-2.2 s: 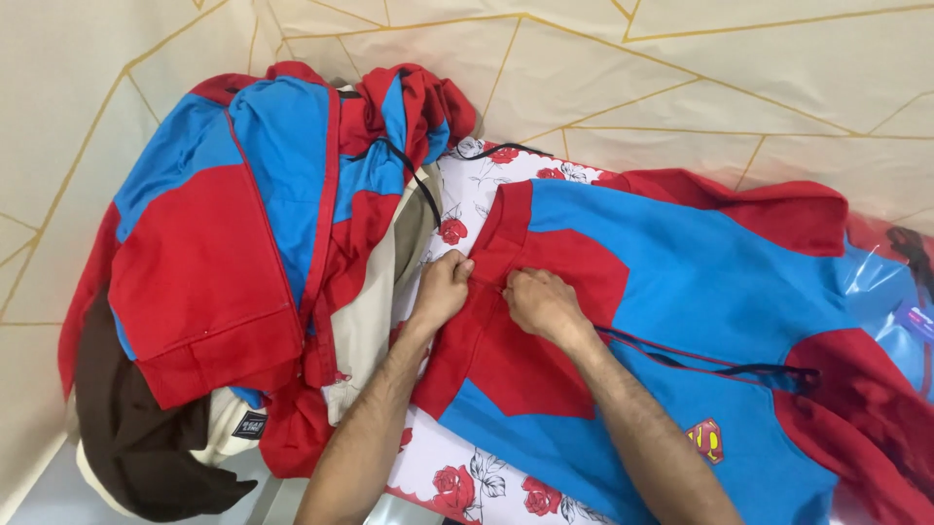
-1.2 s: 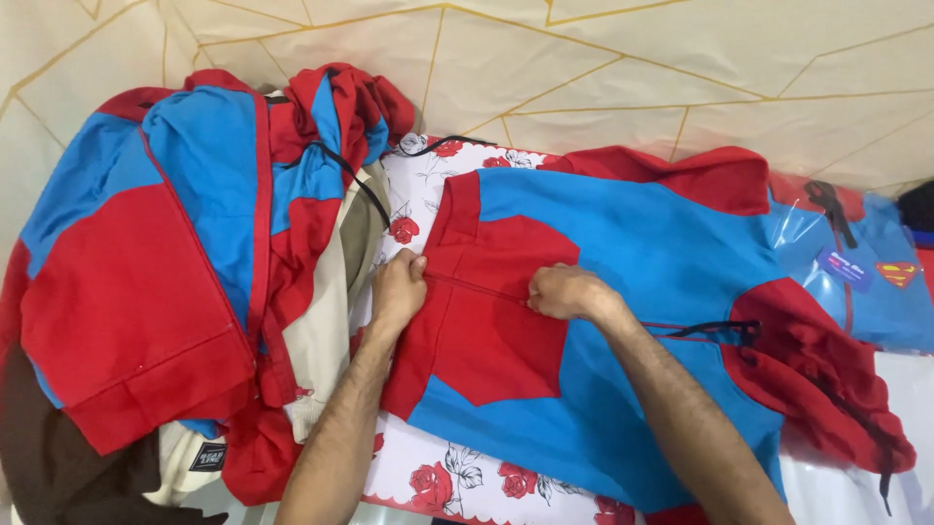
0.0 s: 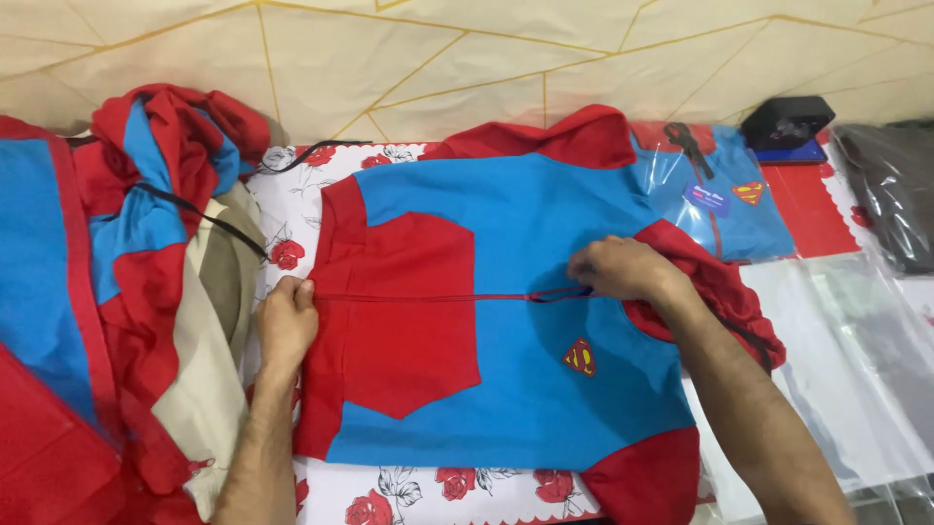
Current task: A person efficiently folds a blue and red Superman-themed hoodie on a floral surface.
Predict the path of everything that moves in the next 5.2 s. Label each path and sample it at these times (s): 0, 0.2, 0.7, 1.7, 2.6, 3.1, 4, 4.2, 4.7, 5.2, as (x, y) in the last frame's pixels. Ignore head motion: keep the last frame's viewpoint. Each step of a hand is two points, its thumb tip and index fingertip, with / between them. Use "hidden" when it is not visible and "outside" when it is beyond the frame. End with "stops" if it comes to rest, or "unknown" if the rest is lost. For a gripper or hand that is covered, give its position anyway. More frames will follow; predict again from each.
left hand: (304, 283)/(308, 290) (306, 283)/(310, 290) (321, 284)/(307, 275) (500, 307)/(498, 275) (504, 305)/(503, 270) (502, 305)/(501, 271) (490, 307)/(489, 273) (427, 227)/(426, 209) (347, 162)/(356, 163) (332, 149)/(318, 147)
right hand: (575, 276)/(572, 281) (609, 297)/(588, 289) (616, 261)/(613, 268) (517, 306)/(526, 290) (539, 304)/(539, 301) (591, 303)/(590, 300) (629, 300)/(622, 297) (619, 270)/(621, 265) (621, 158)/(626, 152) (593, 143)/(609, 140)

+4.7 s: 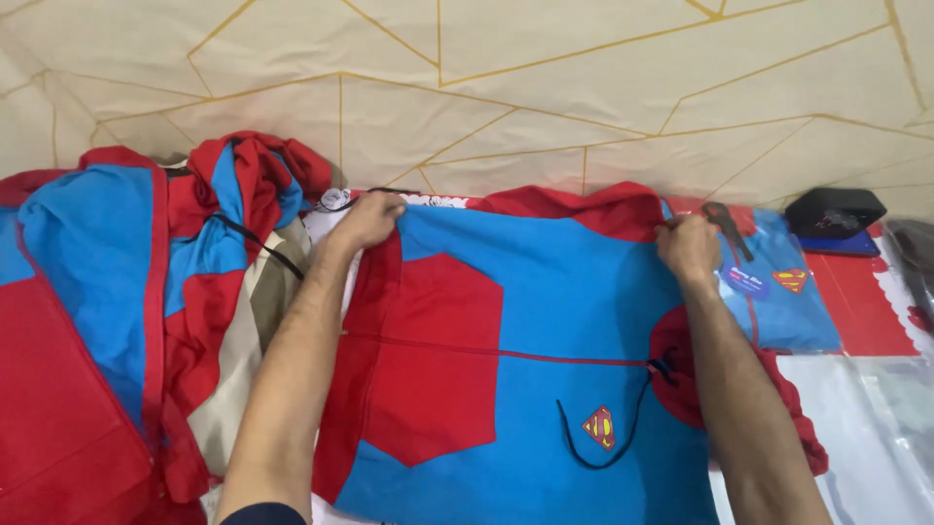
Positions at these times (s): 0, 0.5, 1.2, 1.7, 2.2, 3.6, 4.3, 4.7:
blue and red Superman zip hoodie: (528, 354) (519, 343) (525, 341) (519, 336) (514, 329) (514, 336) stops
left hand: (402, 210)/(410, 211) (391, 197)/(379, 194) (379, 196)/(383, 201) (382, 267)/(372, 263) (369, 261)/(355, 263) (326, 444)/(314, 424) (549, 406)/(550, 385) (645, 358)/(656, 330)
right hand: (661, 230)/(666, 225) (634, 214)/(651, 212) (653, 220)/(664, 214) (649, 271)/(674, 264) (666, 269)/(691, 254) (682, 457)/(691, 435) (690, 373)/(704, 360) (683, 358)/(684, 353)

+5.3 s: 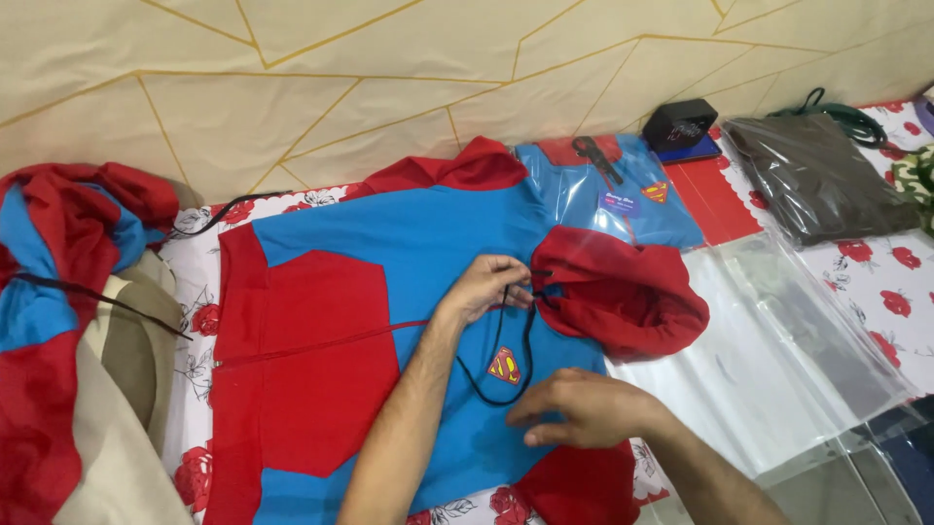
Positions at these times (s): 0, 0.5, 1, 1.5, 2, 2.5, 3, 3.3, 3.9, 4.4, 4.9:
left hand: (530, 271)/(531, 278) (530, 288)/(531, 293) (543, 280)/(541, 282) (530, 268)/(534, 273) (525, 281)/(535, 269) (522, 278)/(524, 274) (532, 284)/(535, 284) (534, 282)/(535, 284) (537, 284)/(544, 278) stops
right hand: (525, 444)/(510, 429) (518, 386)/(521, 380) (513, 230)/(517, 226) (552, 263)/(552, 248) (534, 309)/(534, 306) (559, 295)/(561, 280) (575, 273)/(579, 264) (577, 262)/(580, 251) (554, 263)/(552, 256) (535, 268)/(533, 264) (543, 269)/(543, 266)

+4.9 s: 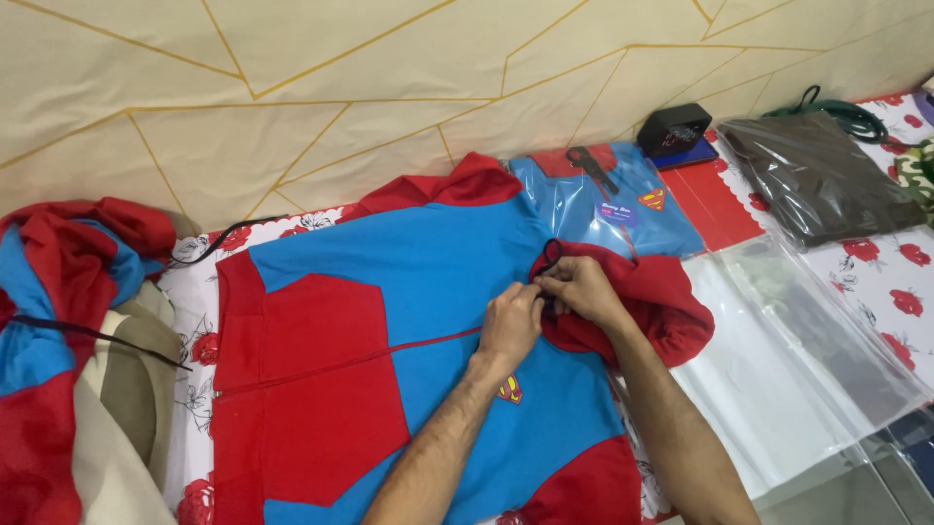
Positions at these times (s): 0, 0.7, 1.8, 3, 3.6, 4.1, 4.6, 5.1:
left hand: (540, 301)/(541, 291) (547, 295)/(541, 292) (541, 299)/(539, 297) (542, 320)/(544, 322) (548, 293)/(545, 267) (538, 278)/(545, 276) (522, 272)/(516, 272) (521, 270)/(525, 246)
right hand: (540, 284)/(540, 281) (548, 307)/(544, 300) (576, 230)/(591, 202) (563, 253)/(566, 259) (552, 262)/(554, 260) (549, 305)/(541, 283) (556, 302)/(546, 294) (570, 337)/(546, 333)

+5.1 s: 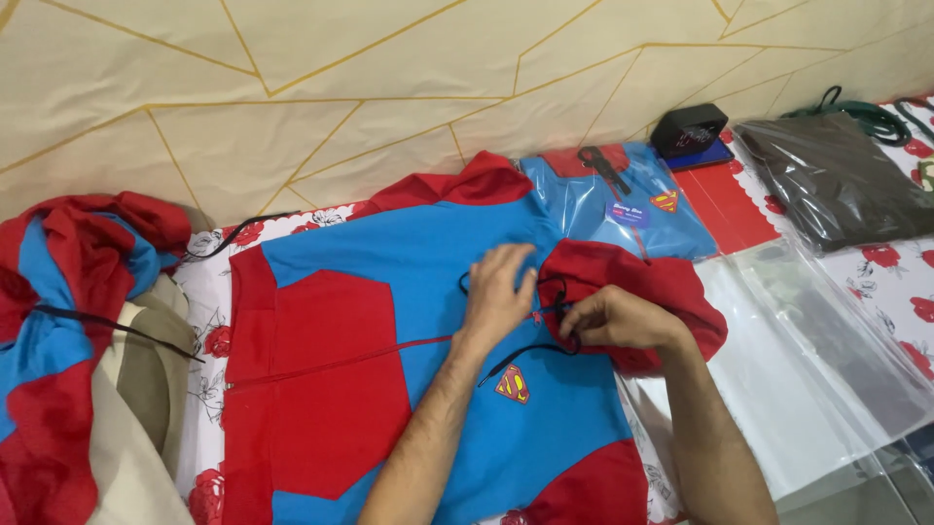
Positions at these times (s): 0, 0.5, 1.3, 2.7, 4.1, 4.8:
left hand: (530, 273)/(536, 248) (565, 279)/(560, 291) (551, 255)/(552, 272) (564, 271)/(567, 261) (569, 293)/(576, 268) (575, 290)/(578, 270)
right hand: (579, 341)/(555, 336) (573, 346)/(561, 343) (584, 338)/(578, 342) (572, 280)/(570, 279) (563, 290)/(560, 278) (573, 278)/(570, 277)

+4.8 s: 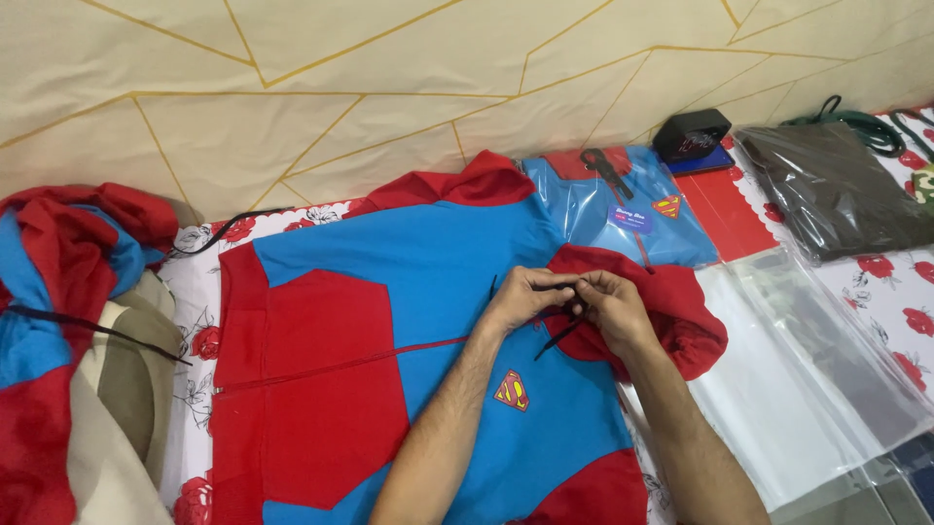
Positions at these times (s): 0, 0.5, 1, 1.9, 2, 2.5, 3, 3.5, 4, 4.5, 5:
left hand: (577, 295)/(580, 275) (568, 291)/(579, 281) (563, 290)/(562, 303) (566, 282)/(570, 287) (567, 283)/(571, 287) (563, 272)/(569, 277) (566, 272)/(568, 277) (563, 270)/(563, 280) (560, 269)/(562, 279) (562, 270)/(564, 275) (559, 264)/(547, 260)
right hand: (575, 283)/(571, 282) (570, 296)/(580, 274) (576, 301)/(573, 288) (565, 311)/(569, 304) (565, 314)/(570, 307) (573, 342)/(578, 336) (580, 352)/(580, 347) (579, 363)/(577, 362) (576, 367)/(575, 365) (573, 372)/(568, 367) (583, 308)/(581, 299)

